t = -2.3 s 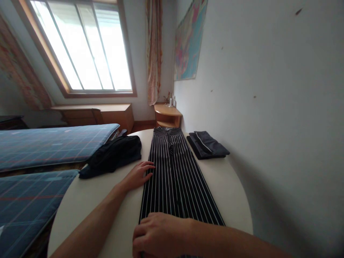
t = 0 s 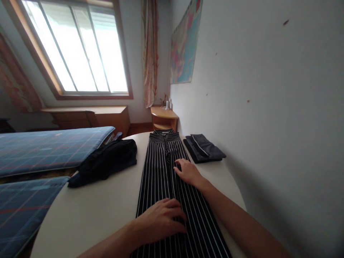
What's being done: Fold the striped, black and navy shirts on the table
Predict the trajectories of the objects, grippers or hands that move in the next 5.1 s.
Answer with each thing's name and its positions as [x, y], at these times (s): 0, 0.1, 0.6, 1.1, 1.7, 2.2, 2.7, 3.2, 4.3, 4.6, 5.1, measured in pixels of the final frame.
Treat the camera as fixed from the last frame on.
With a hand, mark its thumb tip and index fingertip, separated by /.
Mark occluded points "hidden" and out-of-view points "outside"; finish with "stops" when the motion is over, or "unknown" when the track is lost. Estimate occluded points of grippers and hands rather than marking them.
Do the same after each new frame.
black shirt with white stripes: [169, 183] [169, 183] [167, 180] [167, 179] [167, 179] [167, 179] [167, 179] [169, 179] [170, 190] [170, 191] [170, 187]
left hand: [184, 235]/[187, 233] [186, 236]/[188, 233] [186, 238]/[186, 234] [186, 239]/[186, 235] [175, 233]/[181, 228] [171, 234]/[173, 230] [176, 241]/[188, 213] [172, 207]/[173, 183] outside/[170, 242] outside outside/[169, 241]
right hand: [175, 167]/[175, 163] [174, 161]/[175, 158] [169, 151]/[170, 149] [169, 147]/[170, 147] [165, 149]/[166, 150] [165, 150]/[168, 148] [165, 156]/[165, 152] [162, 168]/[167, 158] [179, 242]/[172, 213] outside/[185, 253] [194, 234]/[187, 228]

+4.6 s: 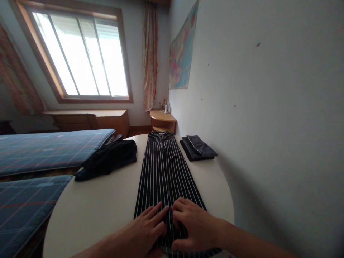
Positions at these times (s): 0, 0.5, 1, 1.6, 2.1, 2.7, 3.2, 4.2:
black shirt with white stripes: [166, 181] [166, 177] [166, 176] [166, 175] [165, 168] [166, 168] [166, 168] [164, 159]
left hand: [157, 255]/[165, 238] [158, 241]/[164, 220] [136, 238]/[160, 203] [147, 220]/[157, 219] [143, 170]/[141, 166] [148, 176]/[144, 163] [152, 174]/[153, 161] [153, 156]/[153, 147]
right hand: [175, 252]/[177, 229] [185, 214]/[179, 210] [181, 194]/[180, 200] [181, 188]/[181, 194] [178, 168]/[176, 168] [187, 181]/[194, 177] [187, 180]/[188, 178] [176, 152]/[175, 148]

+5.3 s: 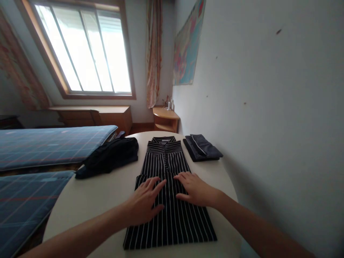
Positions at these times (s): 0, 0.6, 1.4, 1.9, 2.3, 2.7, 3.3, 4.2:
black shirt with white stripes: [168, 189] [168, 191] [168, 189] [168, 175] [167, 176] [168, 199] [169, 200] [168, 202]
left hand: [160, 206]/[166, 182] [155, 198]/[155, 182] [153, 192]/[152, 189] [155, 153]/[155, 152] [155, 162]/[156, 160] [152, 186]/[152, 183] [150, 169]/[150, 171] [150, 172]/[151, 171]
right hand: [177, 197]/[174, 179] [178, 195]/[178, 180] [182, 188]/[182, 188] [180, 152]/[178, 151] [178, 161]/[177, 159] [184, 185]/[182, 182] [184, 170]/[184, 171] [182, 174]/[181, 173]

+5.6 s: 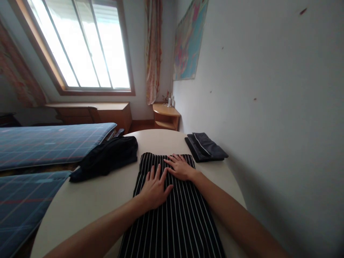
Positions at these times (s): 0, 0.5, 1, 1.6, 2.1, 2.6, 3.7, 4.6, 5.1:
black shirt with white stripes: [170, 202] [166, 199] [169, 195] [163, 160] [163, 159] [163, 158] [163, 162] stops
left hand: [171, 185]/[166, 168] [159, 173]/[155, 160] [171, 195]/[170, 176] [165, 160]/[162, 149] [141, 173]/[136, 165] [145, 175]/[139, 168] [141, 173]/[140, 164] [163, 186]/[167, 178] [154, 190]/[169, 176]
right hand: [166, 168]/[164, 160] [176, 160]/[175, 153] [173, 168]/[174, 157] [175, 190]/[170, 167] [185, 163]/[187, 158] [186, 167]/[184, 160] [184, 175]/[183, 166] [184, 194]/[179, 182] [191, 183]/[185, 183]

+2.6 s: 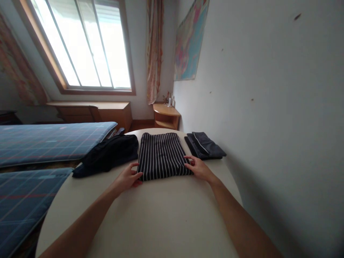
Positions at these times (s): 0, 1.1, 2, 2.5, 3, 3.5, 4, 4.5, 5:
black shirt with white stripes: [163, 156] [164, 159] [163, 160] [164, 160] [166, 166] [166, 175] [168, 199] [167, 198] [165, 194]
left hand: [146, 171]/[140, 165] [142, 169]/[141, 161] [163, 182]/[167, 174] [154, 185]/[169, 172] [161, 194]/[167, 186] [169, 218]/[179, 193] [167, 195]/[168, 178] unknown
right hand: [185, 164]/[184, 158] [184, 171]/[183, 163] [183, 189]/[178, 178] [190, 179]/[184, 179] unknown

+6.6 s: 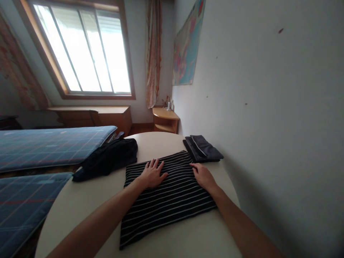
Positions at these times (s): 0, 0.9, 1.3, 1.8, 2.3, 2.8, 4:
black shirt with white stripes: [166, 192] [169, 191] [168, 189] [150, 196] [149, 196] [154, 198] [159, 198]
left hand: [169, 175]/[164, 163] [160, 182]/[160, 173] [137, 172]/[138, 168] [134, 161]/[136, 169] [135, 164]/[133, 163] [136, 167]/[134, 159] [142, 170]/[141, 171]
right hand: [194, 168]/[189, 165] [195, 162]/[191, 158] [180, 153]/[176, 149] [138, 175]/[135, 171] [125, 188]/[130, 169] [140, 214]/[135, 197] [152, 197]/[149, 182]

